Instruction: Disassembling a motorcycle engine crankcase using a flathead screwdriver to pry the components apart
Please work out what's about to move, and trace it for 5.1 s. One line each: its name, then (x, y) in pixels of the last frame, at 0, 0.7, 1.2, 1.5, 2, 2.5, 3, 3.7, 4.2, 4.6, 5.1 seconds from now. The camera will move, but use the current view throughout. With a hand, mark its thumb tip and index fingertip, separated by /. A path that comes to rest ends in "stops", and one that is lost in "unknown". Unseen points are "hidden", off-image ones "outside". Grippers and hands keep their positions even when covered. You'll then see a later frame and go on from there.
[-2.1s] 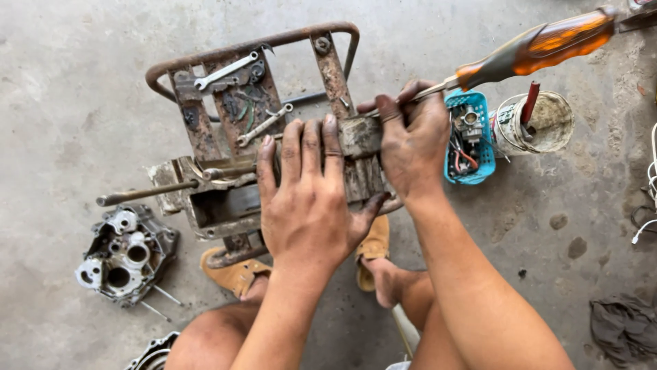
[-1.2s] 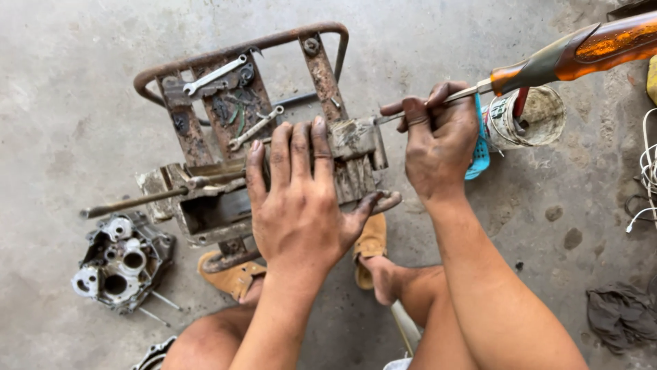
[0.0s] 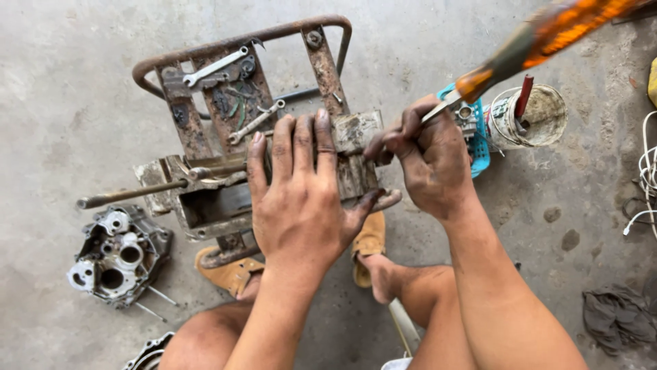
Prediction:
orange-handled flathead screwdriver: (473, 84) (400, 104) (440, 91) (451, 78) (427, 77) (424, 73) (440, 85) (455, 98) (485, 122) (465, 78) (490, 93)
grimy engine crankcase with long studs: (267, 175) (269, 175) (266, 177) (265, 177) (265, 178) (262, 178) (271, 192) (287, 193) (308, 185) (277, 158) (279, 186)
left hand: (383, 190)/(313, 116) (367, 199)/(315, 115) (371, 198)/(315, 119) (384, 196)/(314, 119) (379, 193)/(314, 118) (362, 195)/(310, 127) (331, 171)/(313, 131) (390, 172)/(325, 128) (364, 141)/(328, 104) (347, 133)/(326, 106) (373, 201)/(326, 116)
right hand: (387, 143)/(412, 130) (382, 178)/(378, 164) (388, 157)/(399, 146) (381, 147)/(406, 137) (375, 155)/(389, 143) (376, 156)/(390, 138) (382, 160)/(395, 147) (394, 181)/(393, 171) (358, 165)/(329, 149) (407, 140)/(412, 130) (396, 163)/(426, 140)

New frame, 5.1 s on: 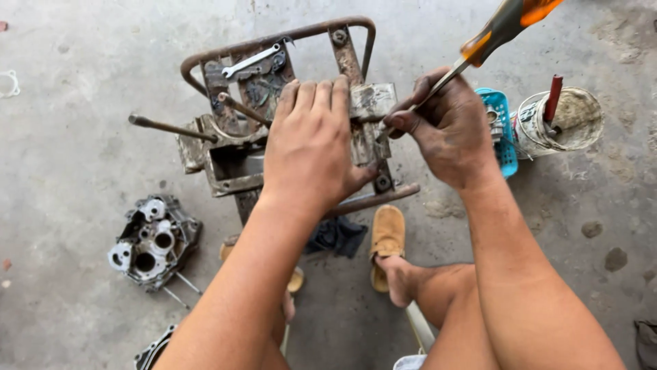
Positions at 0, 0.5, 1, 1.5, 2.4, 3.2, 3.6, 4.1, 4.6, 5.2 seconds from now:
orange-handled flathead screwdriver: (475, 51) (456, 52) (471, 51) (441, 48) (462, 75) (474, 65) (455, 74) (449, 126) (412, 170) (422, 100)
grimy engine crankcase with long studs: (287, 139) (294, 138) (291, 135) (292, 135) (311, 116) (320, 151) (320, 162) (324, 139) (319, 124) (317, 121)
left hand: (372, 162)/(332, 75) (372, 161)/(335, 70) (371, 162)/(340, 70) (373, 155)/(344, 75) (344, 146)/(288, 57) (337, 207)/(283, 108) (315, 225)/(283, 117) (318, 201)/(272, 86) (315, 193)/(265, 68) (319, 183)/(277, 67)
right hand: (393, 122)/(419, 98) (398, 132)/(410, 110) (392, 111)/(413, 98) (393, 135)/(399, 112) (414, 109)/(416, 104) (390, 140)/(414, 115) (382, 143)/(405, 122) (348, 159)/(363, 148) (313, 156)/(328, 156) (339, 137)/(344, 139)

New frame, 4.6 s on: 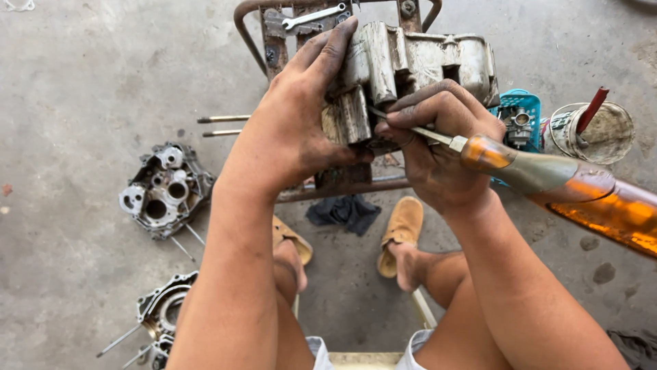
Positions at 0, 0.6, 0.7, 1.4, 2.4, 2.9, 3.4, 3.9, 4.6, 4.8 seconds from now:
orange-handled flathead screwdriver: (486, 155) (516, 83) (536, 94) (545, 77) (537, 118) (539, 167) (560, 123) (573, 111) (562, 112) (566, 104)
left hand: (360, 165)/(351, 16) (367, 155)/(363, 17) (367, 153)/(363, 20) (363, 155)/(370, 27) (374, 152)/(376, 34) (378, 159)/(377, 29) (376, 158)/(382, 32) (377, 159)/(380, 33) (374, 157)/(376, 36) (373, 159)/(376, 38)
right hand: (377, 123)/(395, 126) (408, 108)/(414, 110) (417, 102)/(419, 108) (427, 105)/(432, 112) (421, 137)/(426, 144) (426, 141)/(422, 145) (442, 136)/(442, 145) (455, 127)/(448, 137) (446, 132)/(444, 141) (447, 129)/(448, 139)

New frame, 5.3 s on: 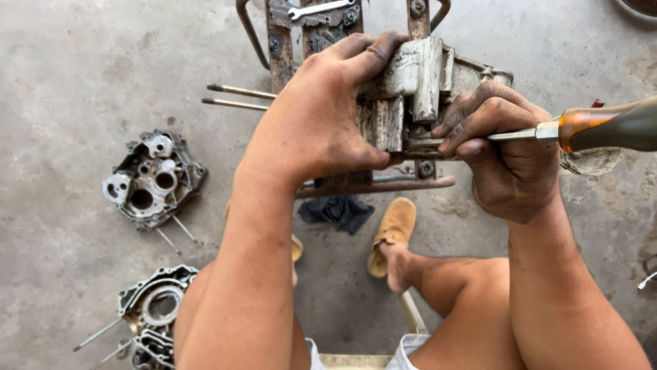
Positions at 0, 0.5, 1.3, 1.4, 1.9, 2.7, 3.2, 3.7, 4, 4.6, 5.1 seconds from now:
orange-handled flathead screwdriver: (576, 129) (571, 129) (561, 151) (561, 153) (569, 150) (610, 135) (539, 53) (538, 36) (534, 42) (544, 46) (544, 51)
left hand: (383, 163)/(400, 37) (385, 160)/(403, 37) (383, 160)/(403, 34) (381, 160)/(404, 35) (381, 158)/(402, 29) (388, 164)/(405, 37) (416, 166)/(370, 36) (399, 128)/(333, 48) (369, 150)/(311, 111) (345, 150)/(308, 125) (331, 152)/(320, 137)
right hand: (452, 143)/(451, 154) (446, 149)/(451, 157) (442, 150)/(442, 161) (441, 141)/(441, 152) (453, 151)/(449, 166) (515, 122)/(494, 138) (497, 74)/(463, 109) (492, 67)/(475, 88) (492, 69)/(481, 101) (508, 66)/(487, 69) (514, 66)/(486, 91)

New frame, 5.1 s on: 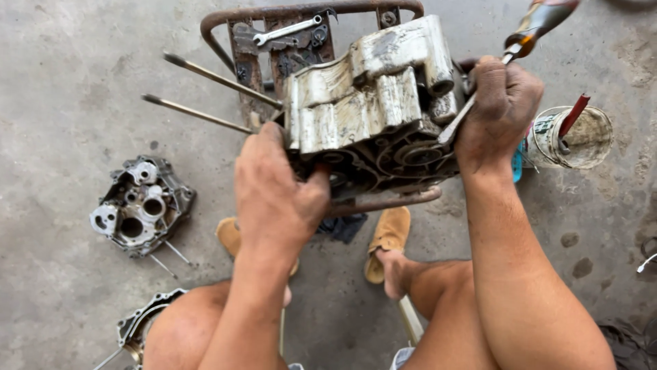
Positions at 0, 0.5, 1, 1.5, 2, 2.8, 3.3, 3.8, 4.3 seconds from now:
orange-handled flathead screwdriver: (518, 45) (409, 105) (407, 109) (405, 117) (397, 126) (375, 107) (408, 59) (399, 89) (340, 92)
grimy engine crankcase with long studs: (372, 111) (315, 163) (309, 163) (306, 176) (309, 187) (300, 202) (299, 200) (312, 198) (307, 192)
left hand: (308, 163)/(295, 150) (248, 187)/(236, 182) (299, 122)/(247, 129) (281, 119)/(242, 147) (287, 136)/(263, 153) (281, 159)/(252, 170) (306, 158)/(284, 142) (315, 171)/(311, 135) (337, 196)/(312, 121)
right hand: (488, 62)/(463, 88) (399, 114)/(385, 130) (397, 116)/(385, 131) (392, 128)/(381, 140) (379, 145)/(375, 158) (362, 132)/(348, 142) (391, 95)/(378, 95) (359, 103)/(375, 92) (326, 119)/(349, 112)

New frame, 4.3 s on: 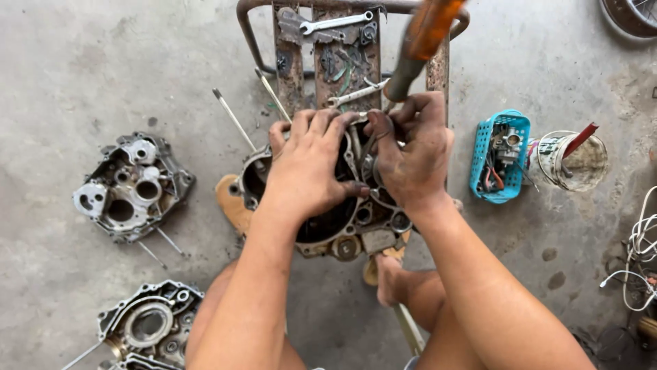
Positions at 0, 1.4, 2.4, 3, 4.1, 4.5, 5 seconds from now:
orange-handled flathead screwdriver: (397, 88) (461, 137) (473, 152) (465, 161) (479, 150) (464, 149) (475, 146)
left hand: (363, 193)/(349, 111) (364, 204)/(351, 116) stops
right hand: (374, 115)/(403, 112) (425, 140)/(442, 131) (442, 148)/(457, 144) (425, 163)/(451, 152) (442, 147)/(464, 140) (426, 146)/(449, 141) (437, 145)/(458, 138)

